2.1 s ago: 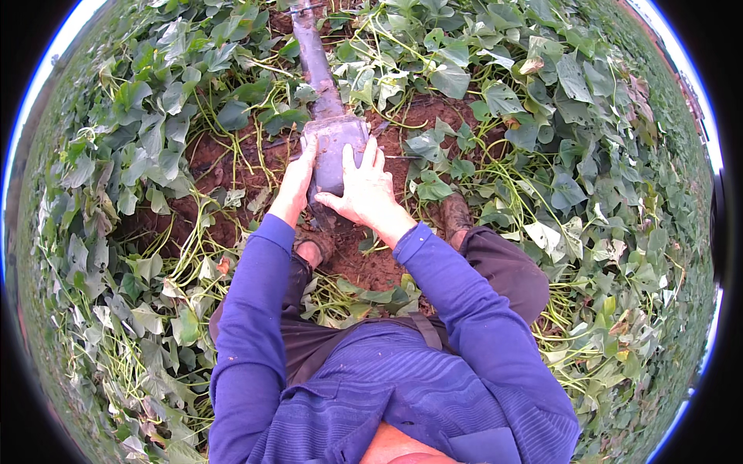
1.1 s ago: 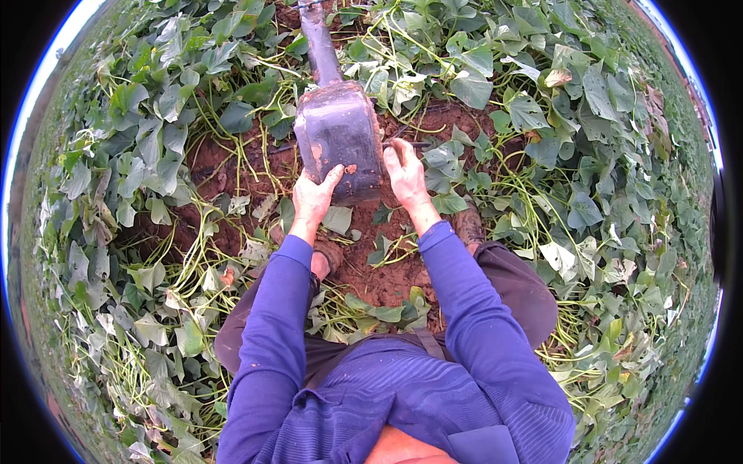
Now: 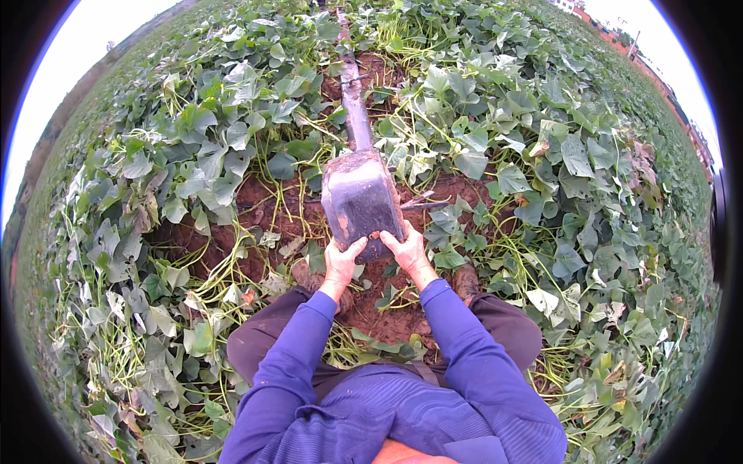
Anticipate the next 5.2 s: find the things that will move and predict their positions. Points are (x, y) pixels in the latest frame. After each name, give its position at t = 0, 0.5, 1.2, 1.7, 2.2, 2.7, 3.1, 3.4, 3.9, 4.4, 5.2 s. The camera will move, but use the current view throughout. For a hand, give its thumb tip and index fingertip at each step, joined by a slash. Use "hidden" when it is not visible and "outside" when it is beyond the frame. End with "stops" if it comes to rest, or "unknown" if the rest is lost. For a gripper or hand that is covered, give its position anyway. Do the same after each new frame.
roll of flat black irrigation hose: (362, 202) (382, 272) (380, 255) (379, 246) (375, 230) (369, 218) (366, 216) stops
left hand: (362, 238)/(359, 229) (376, 311)/(370, 299) (370, 249)/(373, 253) (368, 222)/(371, 228) (372, 253)/(342, 240) (372, 258)/(357, 252) (368, 252)/(352, 246) (367, 245)/(351, 236) (369, 243)/(359, 235) (367, 246)/(360, 237) (361, 241)/(355, 233)
right hand: (383, 234)/(389, 224) (398, 308)/(397, 297) (390, 248)/(392, 259) (372, 265)/(412, 228) (369, 215)/(407, 188) (361, 192)/(397, 175) (363, 190)/(397, 172) (375, 231)/(410, 209) (370, 233)/(403, 215) (367, 236)/(402, 216) (397, 238)/(415, 230)

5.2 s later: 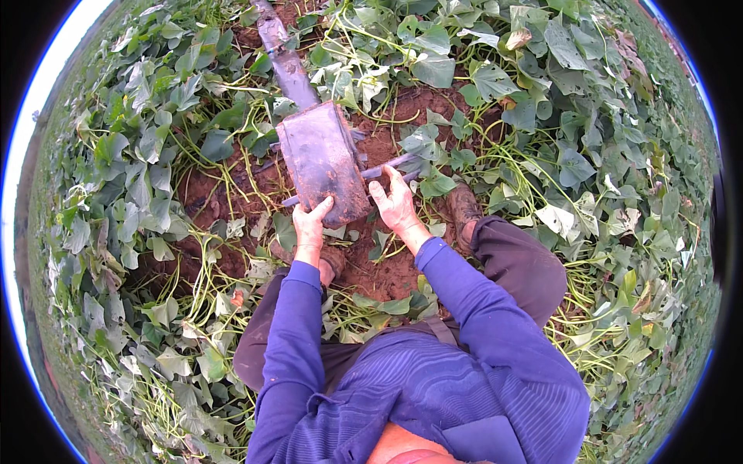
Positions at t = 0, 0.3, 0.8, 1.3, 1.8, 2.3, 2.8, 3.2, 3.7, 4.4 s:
roll of flat black irrigation hose: (323, 162) (320, 161) (324, 166) (329, 170) (338, 171) stops
left hand: (328, 199)/(320, 189) (329, 199)/(319, 189) (339, 210)/(323, 197) (349, 213)/(334, 204) (351, 215)/(339, 208) (354, 219)/(342, 213) stops
right hand: (368, 183)/(388, 165) (341, 199)/(381, 170) (346, 205)/(380, 169) (353, 204)/(375, 168) (357, 198)/(373, 176) (359, 204)/(375, 180) stops

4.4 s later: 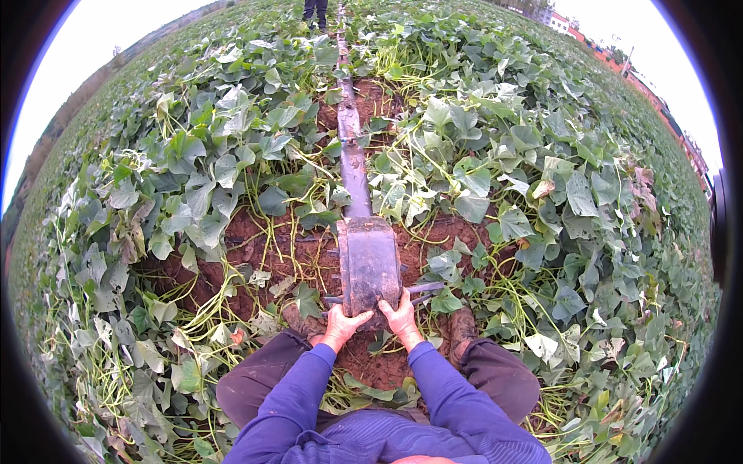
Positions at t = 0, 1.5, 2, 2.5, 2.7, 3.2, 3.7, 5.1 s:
roll of flat black irrigation hose: (369, 269) (369, 268) (374, 266) (380, 298) (382, 324) (374, 298) (369, 280) (361, 236)
left hand: (370, 312)/(361, 304) (369, 312)/(359, 302) (373, 305)/(360, 300) (373, 339)/(363, 332) (379, 361)/(369, 357) (367, 307)/(365, 310) (342, 249)/(358, 257) (359, 259)/(355, 252)
right hand: (377, 302)/(396, 284) (378, 301)/(395, 284) (385, 291)/(396, 283) (392, 323)/(405, 316) (394, 343)/(411, 336) (387, 299)/(411, 301) (354, 308)/(369, 263) (373, 261)/(386, 250)

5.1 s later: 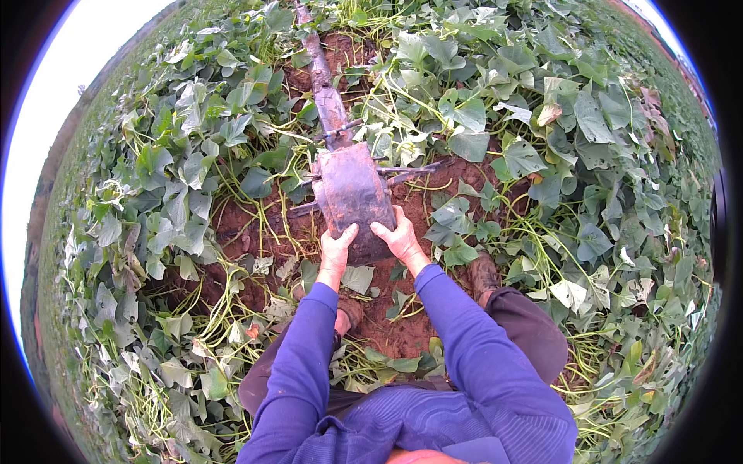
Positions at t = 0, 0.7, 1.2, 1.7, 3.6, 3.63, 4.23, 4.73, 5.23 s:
roll of flat black irrigation hose: (353, 200) (351, 218) (378, 308) (378, 284) (366, 257) stops
left hand: (355, 225)/(351, 217) (355, 251)/(352, 244) (375, 328)/(375, 320) (370, 275)/(376, 275) (379, 299)/(360, 278) (379, 298)/(360, 279) (380, 298)/(366, 282) unknown
right hand: (371, 225)/(385, 208) (377, 250)/(391, 238) (395, 331)/(406, 318) (388, 296)/(417, 280) (358, 261)/(389, 212) (358, 262)/(389, 213) (359, 266)/(390, 217) stops

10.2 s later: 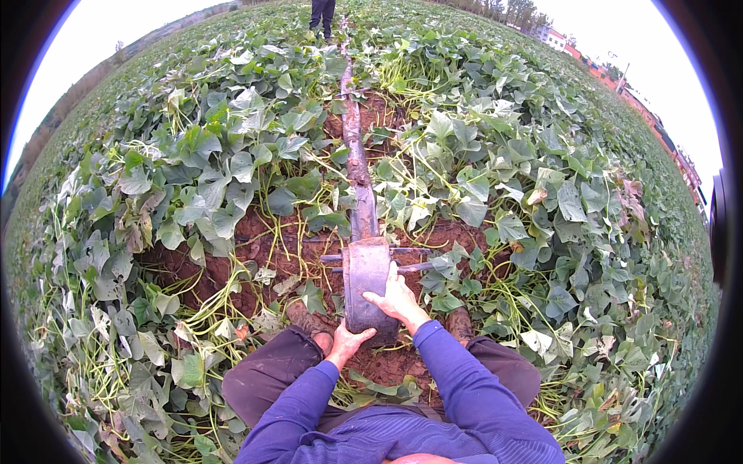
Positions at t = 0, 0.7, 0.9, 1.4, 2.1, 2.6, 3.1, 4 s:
left hand: (373, 329)/(360, 314) (373, 330)/(360, 314) (373, 330)/(360, 315) (373, 330)/(359, 315) (373, 330)/(360, 315) (373, 330)/(360, 314) (372, 328)/(359, 317) (372, 297)/(362, 298)

